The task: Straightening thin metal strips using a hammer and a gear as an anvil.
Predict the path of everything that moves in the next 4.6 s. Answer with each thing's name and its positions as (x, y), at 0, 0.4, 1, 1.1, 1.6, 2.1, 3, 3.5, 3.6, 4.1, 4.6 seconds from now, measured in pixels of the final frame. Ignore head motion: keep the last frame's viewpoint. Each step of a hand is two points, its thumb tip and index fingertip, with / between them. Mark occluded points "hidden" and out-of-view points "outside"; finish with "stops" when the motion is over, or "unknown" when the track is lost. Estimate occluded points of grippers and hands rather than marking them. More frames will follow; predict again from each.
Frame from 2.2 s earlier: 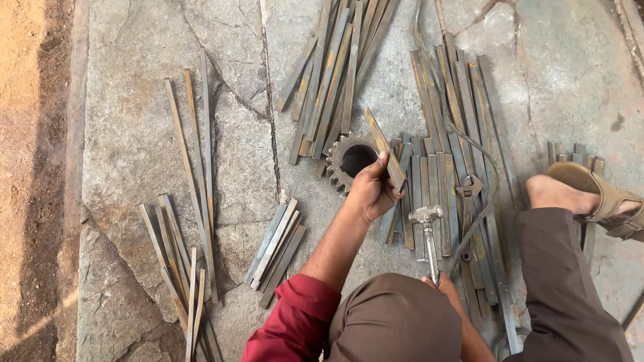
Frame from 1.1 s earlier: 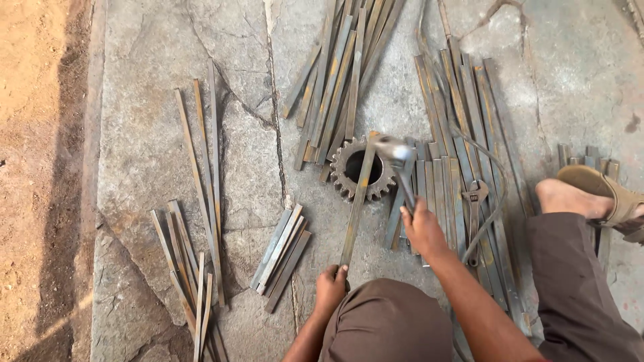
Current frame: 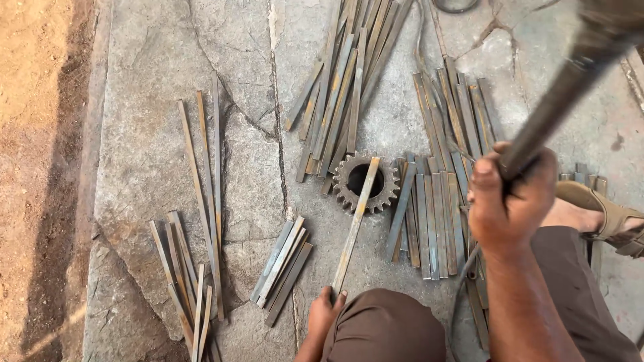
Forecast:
metal hammer: (563, 85) (562, 166) (385, 144) (411, 121) (411, 219) (435, 264) (435, 263) (447, 252) (455, 240) (393, 196) (394, 196)
rusty flat metal strip: (355, 226) (347, 226) (345, 217) (344, 218) (355, 201) (397, 165) (400, 162) (384, 186) (370, 185) (358, 196) (353, 199)
left hand: (345, 294)/(333, 296) (327, 282)/(332, 303) (326, 273)/(327, 291) (325, 275)/(326, 292) (339, 253)/(341, 261) (385, 160)/(405, 177) (398, 174)/(408, 181) (384, 207)/(388, 207) (364, 224)/(358, 221) (357, 235)/(355, 249) (353, 236)/(349, 251)
right hand: (480, 162)/(495, 156) (520, 167)/(537, 157) (396, 194)/(409, 180) (406, 181)/(420, 169) (410, 258)/(417, 263) (428, 298)/(431, 305) (426, 299)/(427, 306) (438, 290)/(437, 289) (442, 289)/(442, 290) (406, 228)/(415, 220) (393, 232)/(406, 232)

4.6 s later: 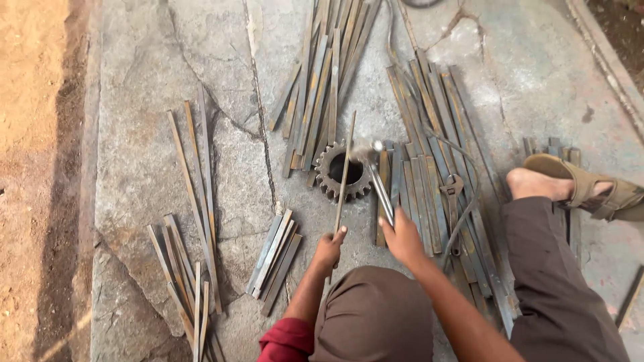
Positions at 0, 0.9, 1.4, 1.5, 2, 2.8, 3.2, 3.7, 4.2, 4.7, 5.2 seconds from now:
metal hammer: (377, 182) (384, 256) (390, 264) (392, 267) (405, 283) (383, 224) (390, 243) stops
rusty flat metal strip: (342, 191) (300, 212) (278, 222) (281, 215) (277, 154) (336, 148) (364, 137) (366, 130) (370, 127) stops
right hand: (382, 220)/(394, 219) (389, 256)/(397, 240) (519, 245)/(517, 229) (631, 259)/(626, 239) outside (387, 267)/(397, 258) (387, 270)/(396, 261) (393, 256)/(392, 260) (392, 258)/(389, 263) stops

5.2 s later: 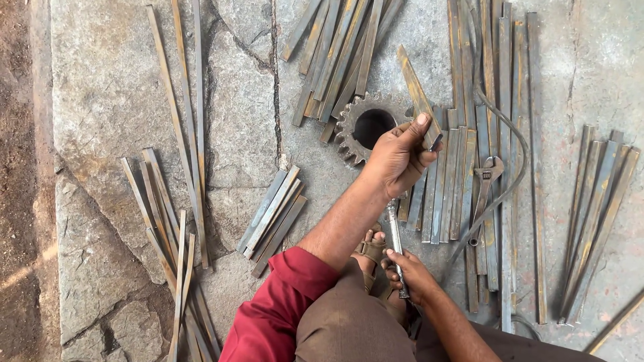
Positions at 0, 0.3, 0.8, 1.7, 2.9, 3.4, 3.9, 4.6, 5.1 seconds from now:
metal hammer: (394, 229) (396, 227) (499, 174) (417, 125) (456, 213) (453, 215) (482, 173) (420, 175) (481, 250)
rusty flat metal strip: (419, 95) (413, 102) (381, 112) (351, 171) (416, 110) (414, 105) (370, 127) (354, 158) (424, 216)
left hand: (421, 115)/(431, 129) (416, 128)/(429, 133) (350, 182)/(348, 193) (323, 245)/(322, 247) (413, 127)/(419, 145) (410, 124)/(422, 137) (351, 196)/(342, 193) (330, 224)/(327, 225) (344, 214)/(341, 204)
right hand: (389, 251)/(386, 254) (395, 247)/(394, 252) (464, 236)/(465, 224) (418, 168)/(435, 168) (433, 244)/(434, 251) (430, 247)/(432, 252) (456, 237)/(467, 225) (419, 211)/(434, 212) (494, 215)/(486, 177)

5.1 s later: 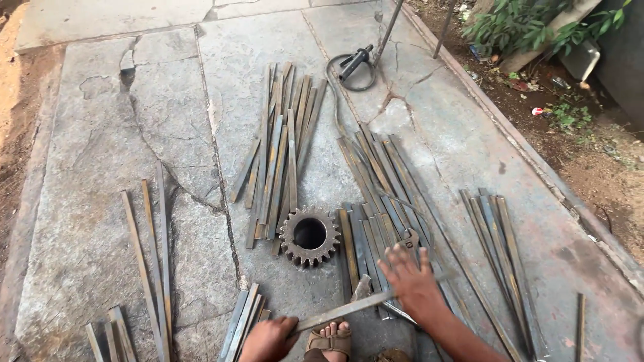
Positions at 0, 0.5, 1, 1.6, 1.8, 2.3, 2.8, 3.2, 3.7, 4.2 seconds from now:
metal hammer: (387, 305) (387, 305) (367, 304) (370, 305) (372, 302) (368, 225) (334, 211) (319, 218) (396, 254) (438, 294)
rusty flat metal strip: (357, 305) (312, 248) (267, 222) (266, 223) (282, 241) (285, 240) (296, 270) (309, 288) hidden hidden
left hand: (298, 333)/(294, 325) (343, 316)/(347, 314) (302, 232)/(314, 229) (303, 236)/(314, 233) (314, 269)/(318, 265) (295, 313)/(290, 308) (294, 352)/(306, 356) outside unknown
right hand: (400, 281)/(377, 256) (329, 275)/(329, 276) (371, 309)/(383, 292) (388, 330)/(399, 323) (384, 323)/(396, 312) (381, 261)/(379, 254) (343, 245)/(351, 247) (331, 248)/(341, 246) (374, 288)/(385, 288) (376, 265)/(378, 266)

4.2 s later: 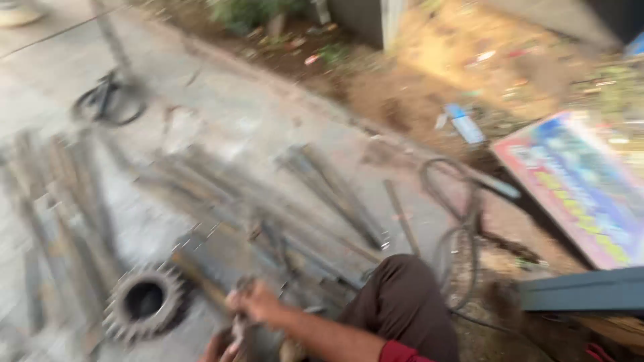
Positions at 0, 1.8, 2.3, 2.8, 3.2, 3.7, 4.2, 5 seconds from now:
metal hammer: (240, 320) outside outside outside outside (235, 345) (255, 335) (95, 310)
blue-grey flat metal strip: hidden (262, 247) (261, 248) (245, 254) (196, 281) (153, 308) (135, 274) (160, 294)
adjustable wrench: (250, 271) (250, 271) (250, 271) (228, 278) (216, 280) stops
right hand: (239, 291)/(247, 288) (307, 290)/(313, 269) (306, 297)/(310, 273) (278, 299)/(276, 277) (228, 352)/(227, 307) (175, 345)/(174, 328) (308, 327)/(306, 309) (232, 304)/(232, 301)

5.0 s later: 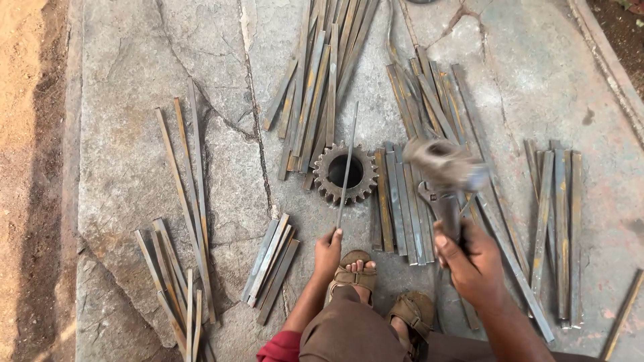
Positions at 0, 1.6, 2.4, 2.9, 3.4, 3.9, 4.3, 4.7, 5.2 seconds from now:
metal hammer: (448, 196) (399, 144) (364, 157) (388, 148) (431, 230) (430, 246) (429, 249) (428, 249) (436, 192)
blue-grey flat metal strip: (347, 171) hidden hidden hidden (368, 169) (377, 151) (375, 152) (374, 152) (354, 182)
right hand: (432, 242)/(428, 238) (386, 186)/(400, 182) (366, 181)/(375, 191) (381, 182)/(387, 186) (424, 260)/(437, 266) (426, 283)/(438, 279) (426, 286)/(435, 288) (426, 285)/(433, 288) (418, 244)/(423, 235)

